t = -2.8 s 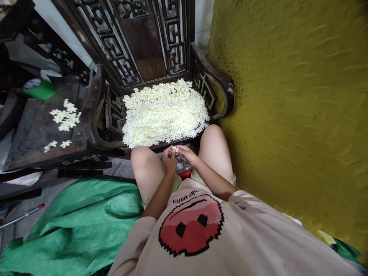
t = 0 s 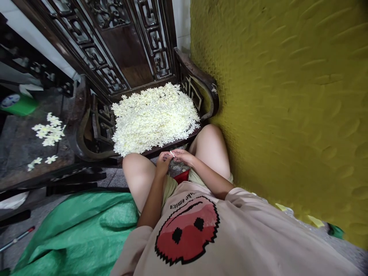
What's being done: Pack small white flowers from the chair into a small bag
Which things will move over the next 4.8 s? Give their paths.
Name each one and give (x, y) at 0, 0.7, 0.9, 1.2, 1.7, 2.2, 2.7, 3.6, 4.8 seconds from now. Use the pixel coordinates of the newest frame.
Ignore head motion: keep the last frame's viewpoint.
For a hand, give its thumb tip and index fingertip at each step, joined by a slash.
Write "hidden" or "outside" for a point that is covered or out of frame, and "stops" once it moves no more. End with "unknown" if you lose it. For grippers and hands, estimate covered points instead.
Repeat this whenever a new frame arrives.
left hand: (172, 155)/(171, 155) (169, 157)/(167, 154) (169, 157)/(168, 155) (169, 158)/(167, 155) (173, 157)/(172, 159) (172, 155)/(172, 159) (164, 155)/(163, 159) (172, 157)/(172, 159) (169, 155)/(166, 162)

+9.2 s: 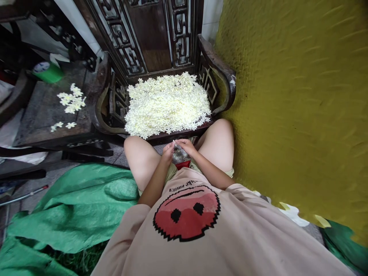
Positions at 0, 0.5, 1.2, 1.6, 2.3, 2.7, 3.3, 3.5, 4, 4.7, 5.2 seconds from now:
right hand: (175, 141)/(174, 143) (180, 140)/(179, 142) (178, 143)/(178, 145) (187, 137)/(188, 139) (176, 143)/(176, 144) (176, 142)/(176, 143) (177, 144)/(176, 146) (176, 143)/(177, 144) (177, 143)/(177, 145) (184, 141)/(182, 139) (183, 142)/(182, 141)

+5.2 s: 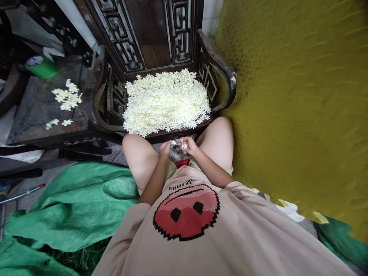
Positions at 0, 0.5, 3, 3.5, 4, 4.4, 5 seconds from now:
small white flower: (174, 143) (174, 142) hidden (177, 144) (179, 145) (179, 144) (181, 140)
left hand: (172, 138)/(172, 143) (172, 139)/(171, 142) (170, 139)/(175, 141) (174, 142)/(175, 144) (176, 143)/(176, 146) (176, 142)/(176, 146) (179, 139)/(180, 142)
right hand: (182, 140)/(182, 139) (180, 143)/(179, 142) (172, 149)/(171, 148) (178, 142)/(178, 143) (179, 143)/(181, 144) (179, 142)/(181, 143) (183, 139)/(183, 140)

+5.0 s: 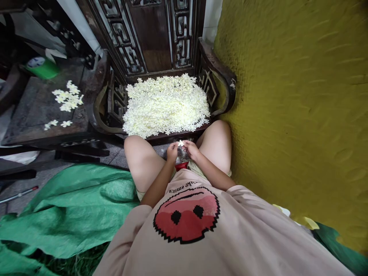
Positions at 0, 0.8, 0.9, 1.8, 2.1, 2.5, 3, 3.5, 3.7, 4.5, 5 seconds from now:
left hand: (178, 142)/(179, 145) (180, 144)/(177, 148) (180, 144)/(177, 147) (178, 144)/(177, 147) (180, 143)/(178, 147) (179, 142)/(177, 147) (177, 145)/(178, 145) (181, 147)/(182, 148) stops

